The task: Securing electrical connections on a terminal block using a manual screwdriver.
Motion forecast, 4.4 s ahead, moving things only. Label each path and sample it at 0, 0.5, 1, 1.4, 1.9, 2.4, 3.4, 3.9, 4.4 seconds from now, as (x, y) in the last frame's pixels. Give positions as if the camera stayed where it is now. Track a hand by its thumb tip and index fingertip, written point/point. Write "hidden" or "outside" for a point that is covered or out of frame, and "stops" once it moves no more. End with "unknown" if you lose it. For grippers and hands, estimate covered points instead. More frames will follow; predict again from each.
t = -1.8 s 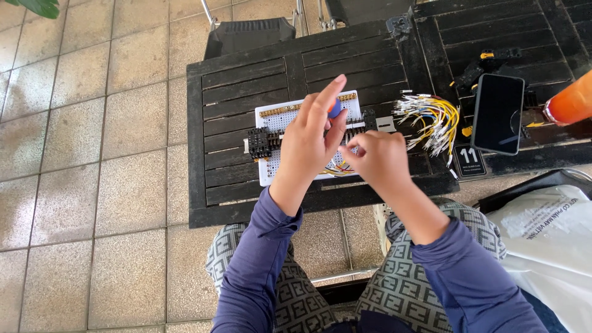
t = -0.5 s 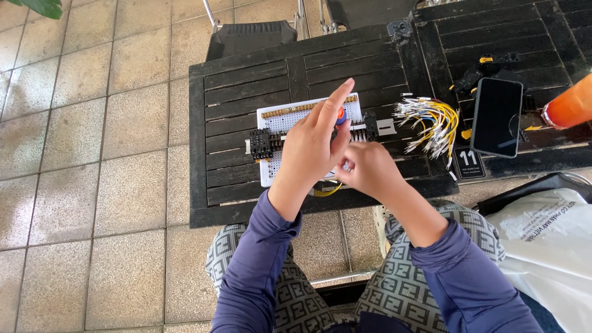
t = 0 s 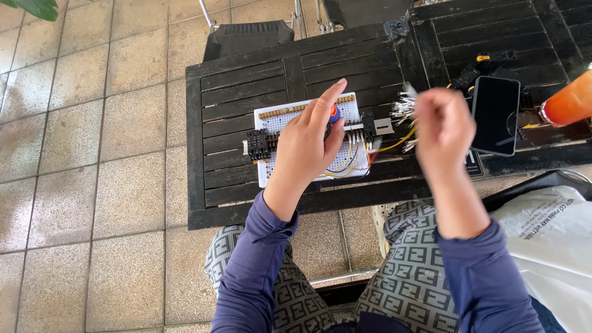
blue and orange screwdriver: (333, 115) (333, 114) (333, 117) (339, 115) (339, 115) (331, 113) (313, 110) (330, 115) (340, 115)
yellow wire: (395, 144) (465, 125) (437, 112) hidden hidden hidden hidden hidden hidden
yellow wire: (344, 175) (344, 175) (344, 175) (344, 175) (341, 174) (356, 162) (400, 125) (428, 105) hidden
left hand: (339, 119)/(343, 80) (341, 120)/(342, 85) (340, 123)/(340, 86) (348, 123)/(344, 87) (346, 122)/(346, 87) (359, 133)/(379, 107) (323, 110)/(306, 75) (343, 123)/(333, 88) (350, 119)/(346, 85)
right hand: (419, 98)/(419, 101) (500, 70)/(497, 74) (434, 94)/(424, 92) (422, 94)/(420, 86) (350, 150)/(356, 151) (357, 149)/(362, 155) (418, 97)/(424, 101) (419, 95)/(421, 96) (359, 145)/(360, 145)

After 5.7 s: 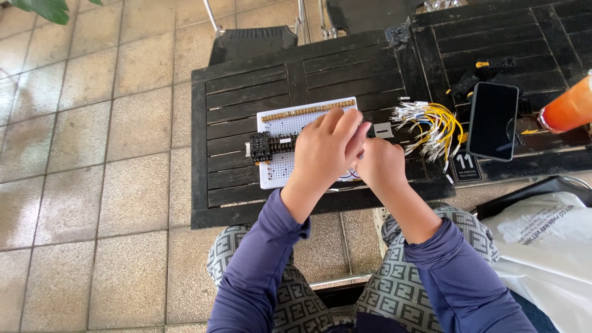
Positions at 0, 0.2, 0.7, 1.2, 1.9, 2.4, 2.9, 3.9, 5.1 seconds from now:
blue and orange screwdriver: (355, 126) (357, 127) (347, 123) (347, 120) (354, 112) (364, 111) (367, 112) hidden (349, 107)
yellow wire: (346, 179) (346, 180) (386, 157) (434, 126) hidden hidden hidden hidden hidden
left hand: (369, 131)/(357, 121) (373, 126)/(356, 98) (360, 128)/(354, 101) (354, 127)/(353, 93) (361, 119)/(360, 82) (365, 119)/(377, 79) (369, 111)/(369, 99) (361, 103)/(368, 64) (364, 112)/(355, 78)
right hand: (357, 157)/(365, 160) (357, 160)/(364, 164) (369, 138)/(369, 129) (430, 102)/(430, 97) (356, 150)/(364, 150) (363, 151)/(365, 149) (364, 151)/(367, 151) (360, 150)/(366, 150) (433, 104)/(429, 104)

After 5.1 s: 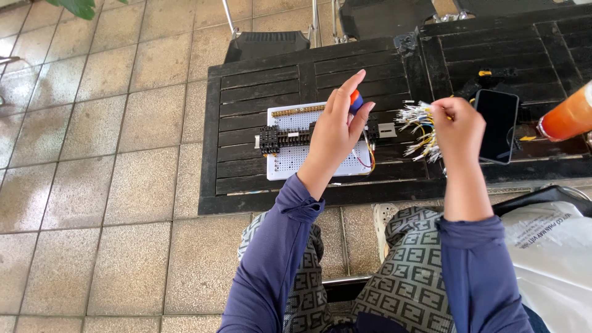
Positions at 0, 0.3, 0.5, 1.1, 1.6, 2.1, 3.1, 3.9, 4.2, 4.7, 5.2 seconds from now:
blue and orange screwdriver: (355, 103) (360, 103) (363, 103) (353, 104) (345, 105) (351, 112) hidden (378, 114) (380, 115) (380, 120) (381, 125)
yellow wire: (373, 162) (373, 162) (373, 162) (365, 173) (409, 157) (434, 125) hidden hidden hidden hidden hidden
red and black wire pair: (366, 166) (366, 166) (366, 166) (366, 166) (366, 166) (366, 166) (372, 169) (374, 176) stops
left hand: (369, 108)/(362, 76) (374, 106)/(367, 74) (374, 107)/(370, 72) (390, 115)/(373, 108) (357, 106)/(350, 81) (364, 113)/(361, 91) (398, 112)/(376, 113) (386, 116)/(386, 90) (388, 116)/(389, 91) (395, 123)/(407, 103) (401, 125)/(382, 111)
right hand: (436, 108)/(432, 108) (428, 111)/(430, 109) (429, 111)/(434, 106) (368, 160)/(375, 161) (414, 130)/(415, 130) (439, 111)/(438, 107) (376, 156)/(379, 161) (368, 164)/(372, 165) (371, 164)/(374, 167) stops

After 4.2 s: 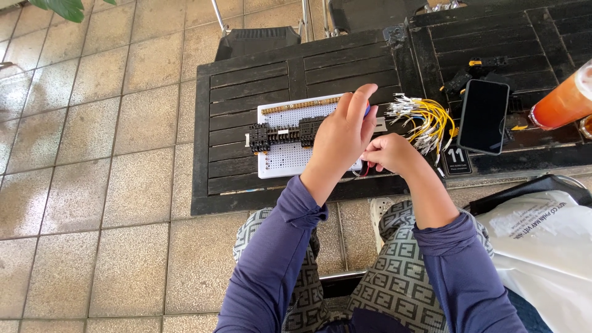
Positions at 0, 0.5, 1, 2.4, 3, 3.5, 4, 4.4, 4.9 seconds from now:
blue and orange screwdriver: (366, 109) (367, 114) (367, 119) (350, 125) (261, 109) (277, 136) (314, 140) (335, 137) (343, 104)
red and black wire pair: (364, 171) (364, 172) (366, 173) (420, 107) hidden hidden hidden hidden hidden
left hand: (374, 110)/(374, 85) (381, 116)/(393, 96) (387, 118)/(369, 105) (365, 127)/(361, 101) (255, 98)/(237, 83) (288, 133)/(274, 110) (327, 141)/(318, 126) (348, 138)/(339, 127) (357, 113)/(338, 99)
right hand: (363, 159)/(366, 161) (364, 160)/(369, 163) (364, 162)/(367, 165) (417, 104)/(423, 91) (358, 146)/(356, 124) (350, 140)/(347, 115) (359, 146)/(350, 117) stops

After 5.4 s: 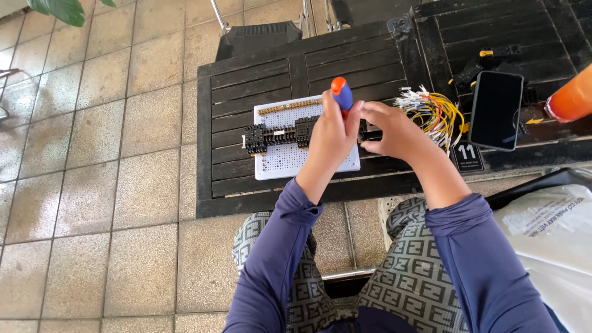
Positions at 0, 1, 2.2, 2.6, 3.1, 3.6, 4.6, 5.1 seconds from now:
blue and orange screwdriver: (343, 98) (317, 131) (317, 130) (318, 130) (315, 130) (340, 129) (349, 86) (264, 109)
black relay socket: (363, 129) (359, 125) (356, 121) (357, 124) (357, 123) (360, 124) (365, 127) (366, 92)
left hand: (357, 107)/(341, 92) (321, 129)/(319, 121) (326, 131)/(321, 123) (325, 130)/(322, 122) (322, 130)/(318, 120) (355, 133)/(343, 121) (365, 96)/(348, 81) (263, 103)/(262, 99)
right hand: (362, 143)/(355, 112) (353, 142)/(355, 109) (356, 126)/(356, 104) (355, 136)/(353, 108) (356, 135)/(352, 105) (366, 143)/(358, 109) (357, 143)/(358, 110) (363, 114)/(370, 75)

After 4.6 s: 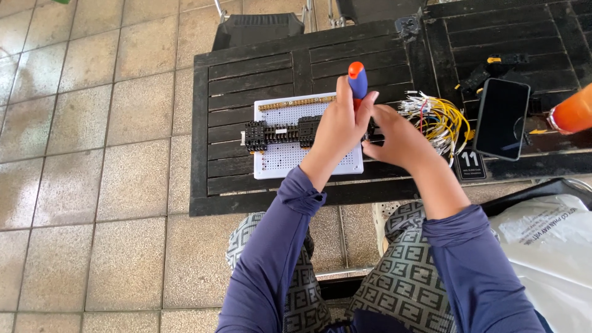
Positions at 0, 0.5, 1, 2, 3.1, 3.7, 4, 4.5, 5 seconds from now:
blue and orange screwdriver: (358, 87) (269, 106) (291, 105) (336, 122) (292, 118) (267, 117) (277, 117) (322, 127) (337, 87)
black relay socket: (371, 130) (374, 93) (381, 81) (391, 82) stops
black terminal block with white label: hidden hidden hidden (358, 127) (356, 120) (371, 79) (380, 80) stops
left hand: (374, 98)/(356, 82) (269, 101)/(267, 96) (298, 101)/(292, 95) (352, 124)/(342, 114) (305, 119)/(298, 110) (274, 112)/(268, 107) (287, 113)/(280, 106) (338, 126)/(325, 121) (349, 100)/(333, 85)
right hand: (361, 146)/(363, 112) (367, 116)/(378, 76) (381, 97)/(384, 56) (360, 133)/(358, 116) (353, 135)/(354, 114) (363, 86)/(365, 71) (374, 82)/(375, 69) (351, 134)/(345, 116) (349, 132)/(348, 122)

